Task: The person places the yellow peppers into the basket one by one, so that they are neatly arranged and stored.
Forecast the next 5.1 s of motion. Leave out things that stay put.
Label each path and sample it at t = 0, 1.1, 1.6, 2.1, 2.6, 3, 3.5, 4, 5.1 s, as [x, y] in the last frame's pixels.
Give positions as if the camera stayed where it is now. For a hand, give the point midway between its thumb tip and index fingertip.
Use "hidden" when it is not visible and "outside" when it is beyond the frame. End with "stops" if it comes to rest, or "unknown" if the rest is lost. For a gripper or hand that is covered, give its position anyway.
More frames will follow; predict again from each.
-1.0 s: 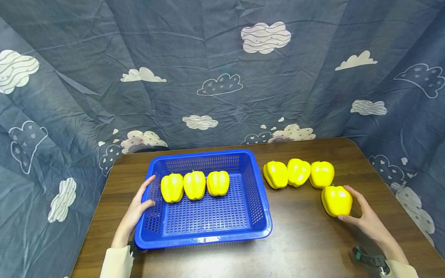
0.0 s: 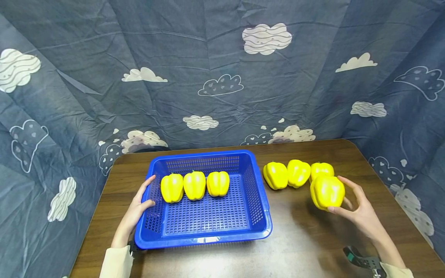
yellow bell pepper: [327, 192] [263, 186] [229, 190] [197, 204] [178, 213] [172, 218] [168, 218] stops
right hand: [339, 190] [272, 182] [236, 186] [205, 200] [187, 210] [180, 214] [176, 215] [177, 216] [197, 205]

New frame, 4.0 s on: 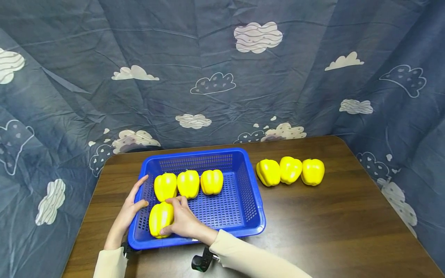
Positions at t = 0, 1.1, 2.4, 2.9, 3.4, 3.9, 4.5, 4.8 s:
right hand: [171, 216] [192, 203] [273, 180] [303, 175] [322, 169] stops

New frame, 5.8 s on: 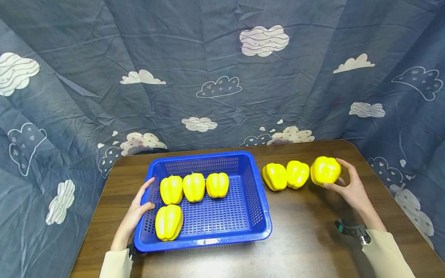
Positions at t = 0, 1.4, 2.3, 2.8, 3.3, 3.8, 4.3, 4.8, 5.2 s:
yellow bell pepper: [325, 171] [256, 183] [215, 208] [199, 212] [194, 215] [193, 220] stops
right hand: [335, 169] [269, 182] [225, 204] [209, 210] [203, 212] [202, 217] [205, 217] [208, 212] [215, 206]

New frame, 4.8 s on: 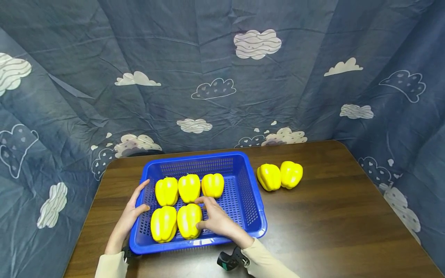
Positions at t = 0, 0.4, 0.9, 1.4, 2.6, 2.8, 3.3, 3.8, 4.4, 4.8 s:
right hand: [203, 213] [211, 206] [221, 200] [240, 188] [299, 171] [300, 170] [302, 171] [300, 173] [302, 173] [307, 169]

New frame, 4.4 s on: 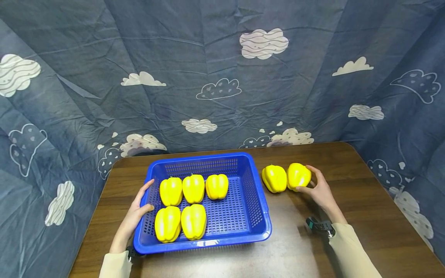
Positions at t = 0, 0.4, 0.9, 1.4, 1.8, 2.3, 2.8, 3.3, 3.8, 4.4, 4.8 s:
yellow bell pepper: [299, 177] [303, 173] [299, 169] [286, 169] [272, 175] [249, 189] [233, 201] [225, 206] [220, 212] [218, 219] [218, 219]
right hand: [308, 175] [314, 171] [310, 168] [298, 168] [284, 174] [260, 187] [243, 198] [233, 203] [229, 209] [228, 214] [229, 213]

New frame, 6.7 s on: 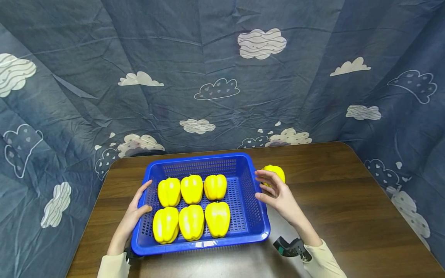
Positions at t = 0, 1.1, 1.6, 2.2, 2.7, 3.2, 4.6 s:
yellow bell pepper: [274, 175] [274, 175] [272, 178] [271, 178] [273, 175] [273, 169] [238, 189]
right hand: [263, 182] [282, 175] [282, 176] [281, 177] [284, 174] [285, 168] [248, 187]

